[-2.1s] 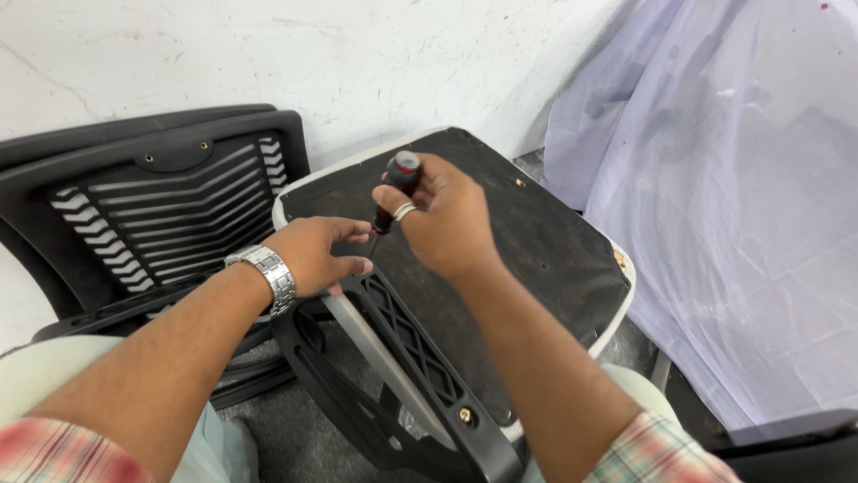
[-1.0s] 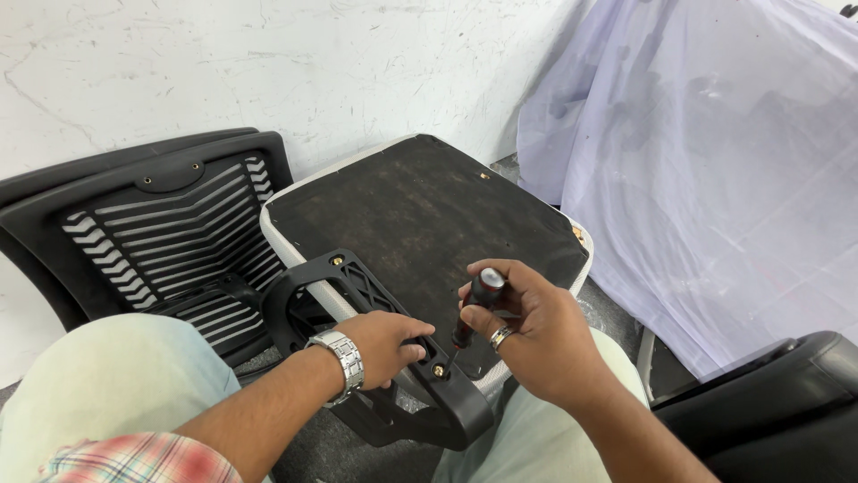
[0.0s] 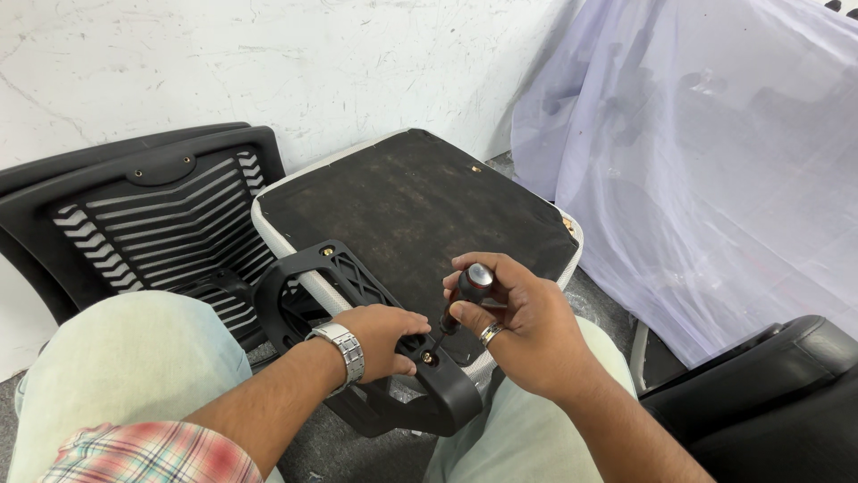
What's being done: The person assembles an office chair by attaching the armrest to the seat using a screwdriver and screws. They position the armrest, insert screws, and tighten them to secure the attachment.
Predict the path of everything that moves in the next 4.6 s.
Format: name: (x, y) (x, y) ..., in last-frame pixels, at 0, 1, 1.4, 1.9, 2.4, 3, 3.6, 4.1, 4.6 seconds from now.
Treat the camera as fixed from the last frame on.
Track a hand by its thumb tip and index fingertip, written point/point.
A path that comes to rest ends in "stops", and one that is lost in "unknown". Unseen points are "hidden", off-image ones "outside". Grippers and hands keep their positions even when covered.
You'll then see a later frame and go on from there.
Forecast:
black and red screwdriver: (464, 298) (448, 302) (460, 295) (452, 292) (445, 288) (442, 290) (442, 287) (438, 290) (434, 286)
left hand: (412, 373)/(424, 327) (414, 371)/(425, 327) (435, 363)/(441, 338) (452, 348)/(437, 334) (454, 338)/(442, 330) (453, 341)/(441, 332) stops
right hand: (456, 309)/(454, 269) (436, 317)/(444, 279) (439, 295)/(446, 255) (427, 291)/(434, 266) (443, 301)/(440, 257) (443, 304)/(438, 262) (429, 300)/(432, 263) (439, 303)/(422, 258) (415, 303)/(433, 271)

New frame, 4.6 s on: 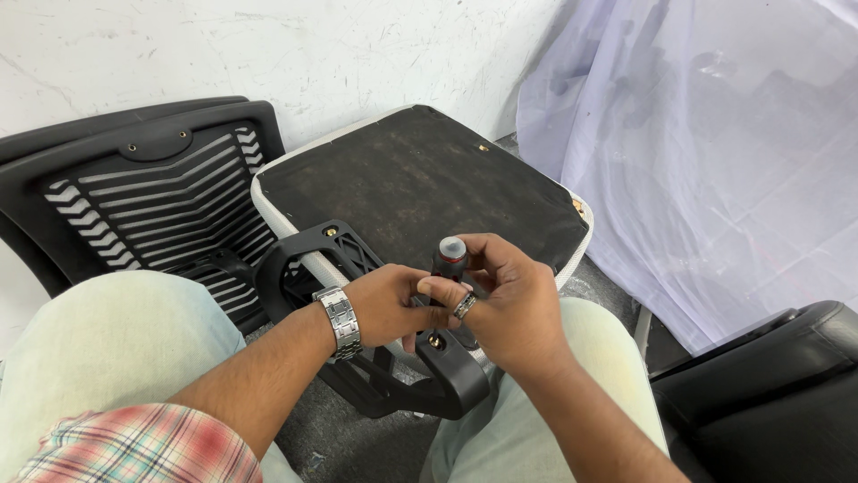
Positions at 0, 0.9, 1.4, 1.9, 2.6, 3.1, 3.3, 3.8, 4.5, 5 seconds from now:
left hand: (460, 324)/(447, 320) (460, 323)/(450, 322) (462, 328)/(453, 317) (461, 326)/(455, 315) (461, 325)/(453, 316) (461, 319)/(459, 307) (460, 321)/(455, 313) (461, 318)/(468, 299) (457, 317)/(465, 300) (442, 333)/(437, 320)
right hand: (428, 287)/(446, 254) (430, 284)/(436, 265) (440, 291)/(444, 267) (453, 298)/(435, 267) (445, 296)/(430, 269) (437, 286)/(450, 264) (452, 288)/(437, 251) (438, 285)/(465, 268) (428, 288)/(455, 272) (446, 290)/(438, 267)

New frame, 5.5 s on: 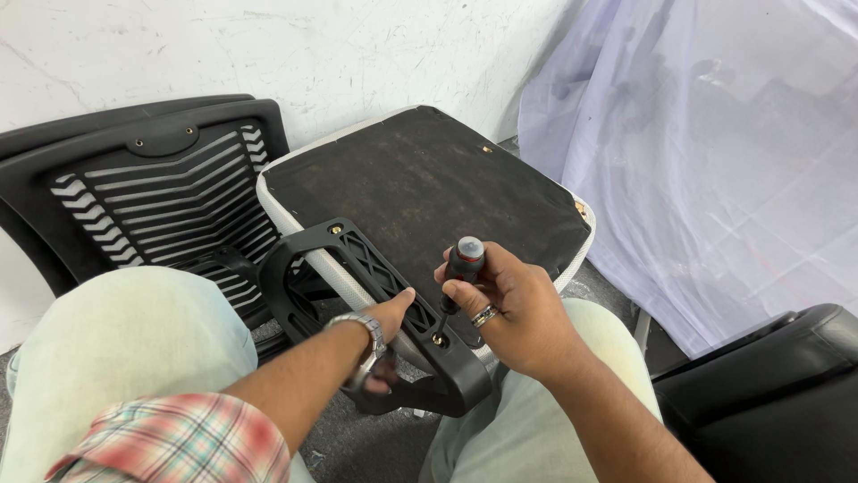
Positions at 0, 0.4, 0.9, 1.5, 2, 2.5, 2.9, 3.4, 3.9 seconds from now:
black and red screwdriver: (460, 272) (456, 272) (461, 265) (476, 257) (439, 205) (393, 173) (377, 174) (365, 177) (346, 175)
left hand: (412, 291)/(397, 335) (406, 279)/(404, 310) (407, 281)/(402, 312) (409, 283)/(403, 317) (400, 282)/(399, 315) (370, 255)/(356, 288) (365, 250)/(359, 283) (367, 247)/(360, 273) (368, 249)/(355, 280)
right hand: (448, 285)/(446, 263) (443, 286)/(447, 264) (441, 272)/(463, 268) (458, 261)/(470, 259) (429, 201)/(436, 184) (385, 169)/(395, 138) (372, 174)/(377, 144) (357, 178)/(361, 151) (329, 180)/(344, 155)

